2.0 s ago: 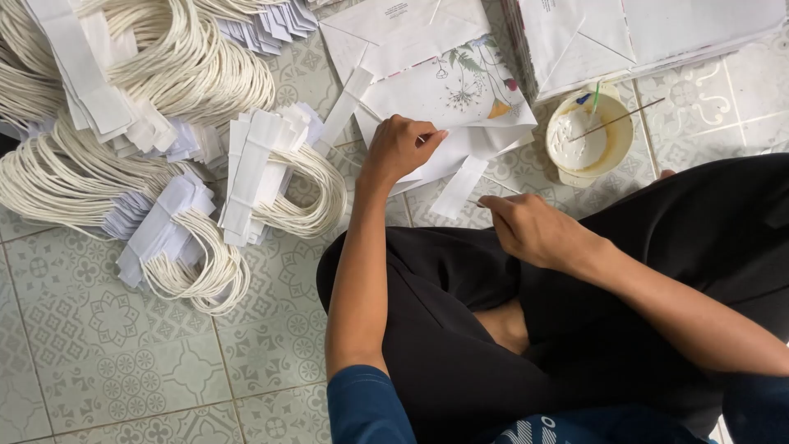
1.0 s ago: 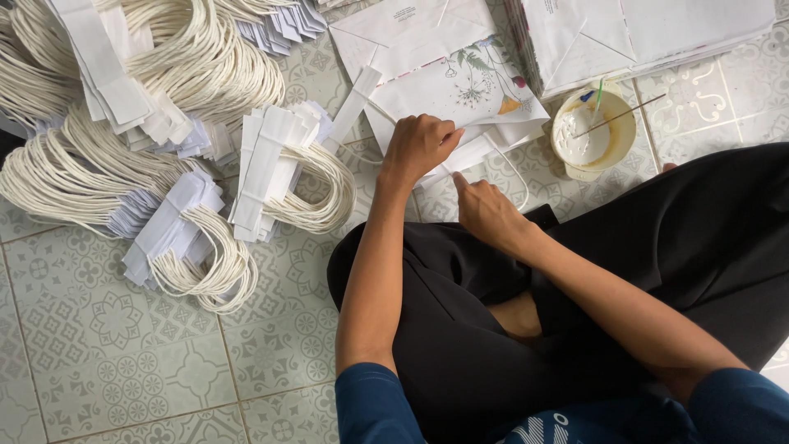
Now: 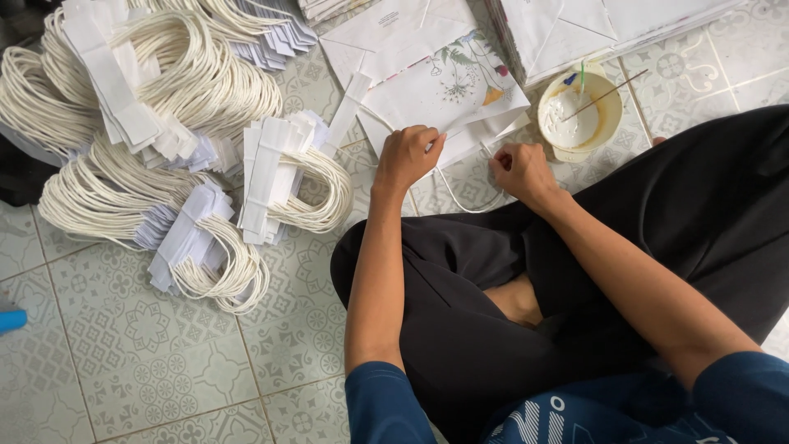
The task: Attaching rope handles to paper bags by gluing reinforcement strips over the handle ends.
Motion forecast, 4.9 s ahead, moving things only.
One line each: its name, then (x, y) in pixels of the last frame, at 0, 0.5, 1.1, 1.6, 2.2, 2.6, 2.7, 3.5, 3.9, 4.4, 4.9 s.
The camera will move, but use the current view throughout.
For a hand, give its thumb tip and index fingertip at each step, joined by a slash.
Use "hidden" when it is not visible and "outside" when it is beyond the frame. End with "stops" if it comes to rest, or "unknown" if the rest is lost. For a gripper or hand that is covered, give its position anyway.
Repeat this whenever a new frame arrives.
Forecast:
floral white paper bag: (422, 68) (422, 67) (424, 68) (424, 68) (413, 83) stops
white rope handle with paper strip: (466, 173) (474, 172) (475, 174) (475, 175) (516, 193) stops
white rope handle with paper strip: (346, 111) (346, 111) (346, 111) (346, 111) (346, 111) (346, 111) (346, 111) (343, 111) (413, 66) (486, 49) (474, 98)
thin wooden glue stick: (604, 96) (604, 96) (604, 96) (604, 96) (604, 96) (604, 96) (604, 96) (604, 96) (604, 96) (604, 96) (580, 106)
left hand: (438, 139)/(431, 149) (440, 143)/(433, 150) (443, 148)/(435, 153) (445, 149)/(435, 153) (411, 166)/(416, 145) (396, 159)/(409, 136) (397, 158)/(407, 137) (389, 151)/(392, 131) (461, 123)/(470, 113) (430, 104)/(456, 91) (423, 119)/(436, 99)
right hand: (495, 165)/(498, 164) (493, 165)/(497, 162) (496, 166)/(495, 163) (492, 166)/(492, 162) (450, 167)/(452, 137) (449, 165)/(458, 133) (473, 153)/(491, 122) (460, 160)/(451, 137) (488, 76)/(468, 92) (530, 75)/(515, 81) (601, 104)/(597, 94)

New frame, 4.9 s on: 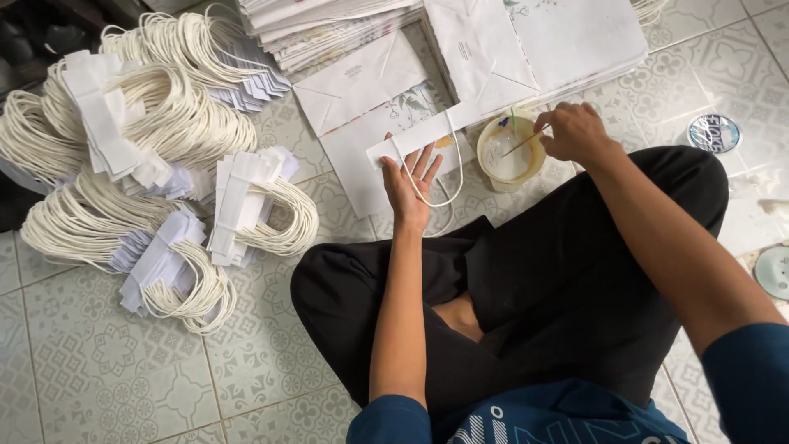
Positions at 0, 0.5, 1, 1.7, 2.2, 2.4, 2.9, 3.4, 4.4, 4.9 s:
white rope handle with paper strip: (422, 136) (442, 142) (452, 145) (437, 142) (435, 142) (434, 142) (459, 146) (458, 146) (454, 141) (440, 138)
thin wooden glue stick: (524, 142) (503, 144) (503, 142) (511, 157) (513, 168) (515, 143) (476, 143) (478, 141) (510, 125) (505, 138)
left hand: (377, 154)/(390, 136) (408, 152)/(419, 152) (418, 157)/(429, 158) (407, 160)/(418, 162) (398, 161)/(412, 158) (395, 163)/(411, 155) (421, 156)/(452, 143) (421, 157)/(445, 144) (408, 161)/(435, 146) (397, 161)/(421, 145)
right hand: (543, 140)/(539, 132) (522, 142)/(519, 138) (533, 138)/(523, 135) (539, 154)/(528, 152) (534, 164)/(527, 163) (542, 137)/(539, 136) (494, 142)/(496, 139) (498, 142)/(498, 137) (527, 128)/(530, 121) (526, 135)/(522, 133)

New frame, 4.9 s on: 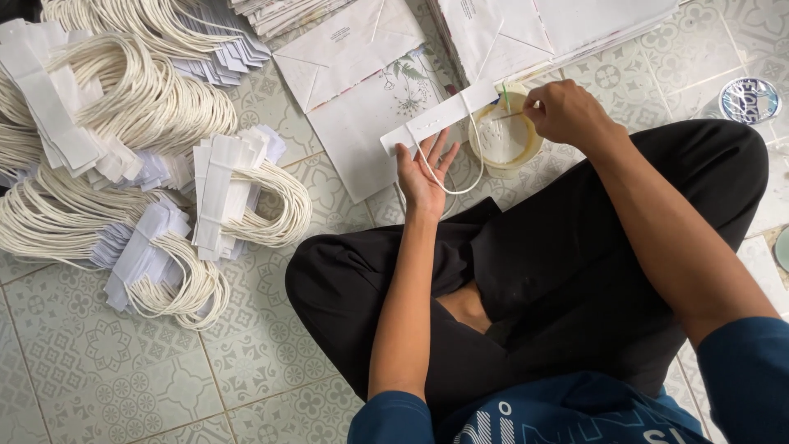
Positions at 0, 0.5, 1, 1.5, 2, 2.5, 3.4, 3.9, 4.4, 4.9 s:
thin wooden glue stick: (510, 116) (514, 149) (498, 114) (495, 115) (504, 110) (513, 105) (523, 144) (517, 109) (510, 104) (515, 97)
left hand: (392, 144)/(419, 124) (390, 147)/(422, 128) (403, 142)/(429, 125) (407, 142)/(433, 126) (406, 142)/(431, 126) (405, 143)/(428, 127) (383, 149)/(397, 141) (394, 148)/(414, 130) (401, 145)/(424, 128) (398, 146)/(423, 127)
right hand: (534, 113)/(529, 111) (533, 142)/(531, 144) (519, 114)/(519, 114) (516, 114)/(516, 113) (527, 109)/(529, 108) (538, 104)/(540, 102) (547, 137)/(548, 149) (537, 108)/(536, 107) (531, 107)/(533, 103) (536, 100)/(539, 95)

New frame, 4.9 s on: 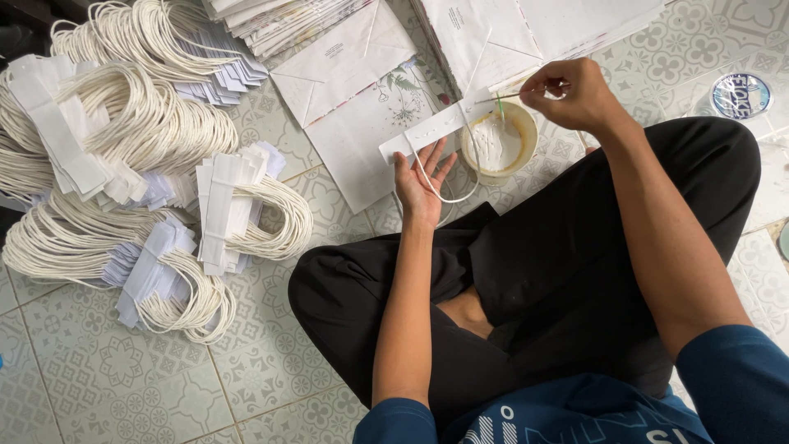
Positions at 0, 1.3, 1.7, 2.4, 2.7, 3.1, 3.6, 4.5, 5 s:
white rope handle with paper strip: (436, 126) (443, 127) (447, 128) (452, 131) (462, 133) (462, 133) (461, 131) (441, 122) (437, 119)
thin wooden glue stick: (505, 97) (524, 142) (511, 156) (471, 129) (459, 128) (461, 128) (469, 125) (502, 145) (514, 147)
left hand: (392, 152)/(416, 132) (398, 149)/(413, 143) (403, 149)/(418, 143) (410, 144)/(451, 132) (414, 144)/(465, 135) (414, 145)/(466, 135) (418, 144)/(460, 131) (393, 152)/(432, 130) (387, 152)/(422, 127)
right hand: (526, 99)/(529, 94) (546, 134)/(544, 136) (529, 147)/(527, 147) (481, 125)/(488, 122) (477, 126)/(485, 118) (481, 124)/(487, 117) (489, 124)/(492, 116) (518, 139)/(520, 138) (535, 134)/(537, 130)

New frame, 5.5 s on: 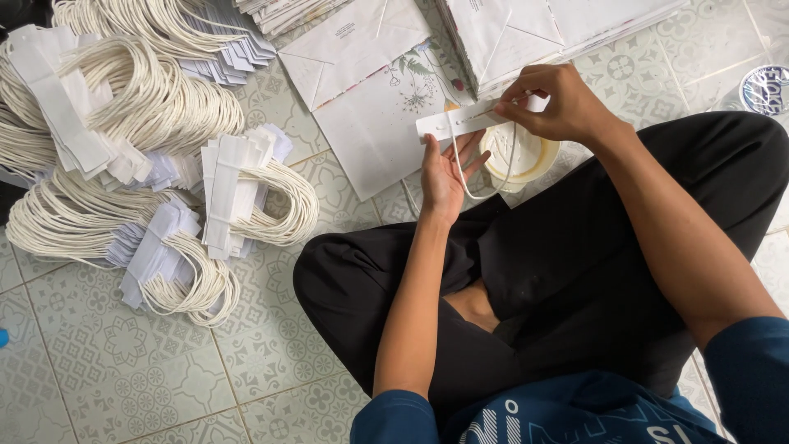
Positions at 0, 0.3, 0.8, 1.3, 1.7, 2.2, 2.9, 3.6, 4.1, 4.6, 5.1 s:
white rope handle with paper strip: (471, 120) (474, 120) (469, 118) (440, 117) (445, 162) (449, 167) (449, 168) (446, 167) (442, 164) (438, 161) (432, 157)
thin wooden glue stick: (486, 113) (485, 115) (507, 105) (499, 101) (458, 119) (454, 124) (456, 138) (455, 148) (452, 156) (454, 164) (456, 171)
left hand: (425, 134)/(466, 121) (441, 136)/(461, 133) (449, 139)/(449, 122) (416, 131)/(416, 125) (421, 148)/(419, 141) (426, 156)/(426, 148) (425, 154)/(424, 150) (421, 152)/(420, 144) (417, 151)/(416, 143) (412, 148)/(411, 142) (406, 145)/(406, 137)
right hand: (499, 111)/(507, 106) (502, 112)/(508, 105) (522, 106)/(525, 97) (511, 100)/(527, 92) (469, 117)/(485, 110) (469, 121)/(481, 114) (468, 133)/(483, 123) (470, 140)/(483, 132) (468, 148)/(480, 139) (471, 155)/(485, 146) (471, 163)/(486, 151)

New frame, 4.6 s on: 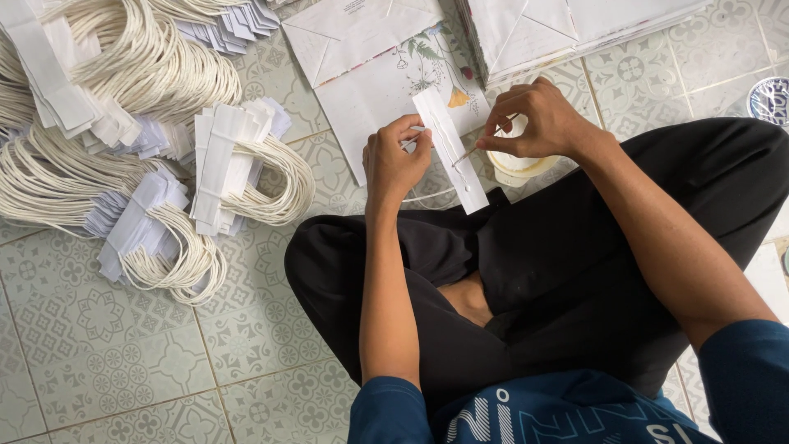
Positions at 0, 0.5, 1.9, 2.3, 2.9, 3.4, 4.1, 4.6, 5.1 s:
floral white paper bag: (375, 73) (375, 73) (375, 73) (372, 73) (331, 72) (419, 62) (375, 90) (372, 72) (366, 67)
white rope handle with paper strip: (434, 203) (434, 203) (434, 203) (434, 203) (393, 212) (446, 199) (439, 192) (430, 179) (407, 139)
white rope handle with paper strip: (450, 150) (444, 147) (415, 59) (429, 82) outside outside (531, 9) (523, 10) (505, 146)
thin wooden glue stick: (469, 154) (470, 162) (558, 123) stops
left hand: (425, 136)/(424, 130) (419, 132)/(419, 124) (374, 120)/(377, 122) (375, 159)/(329, 148) (321, 127)/(320, 128) (406, 151)/(416, 119) (391, 194)/(384, 151) (379, 162)/(375, 159) (347, 138)/(340, 135)
right hand: (483, 147)/(497, 139) (482, 156)/(498, 144) (445, 83)/(430, 95) (457, 101)/(444, 109) (566, 7)/(557, 12) outside outside/(571, 3) (552, 30)/(532, 39) (561, 154)/(548, 160)

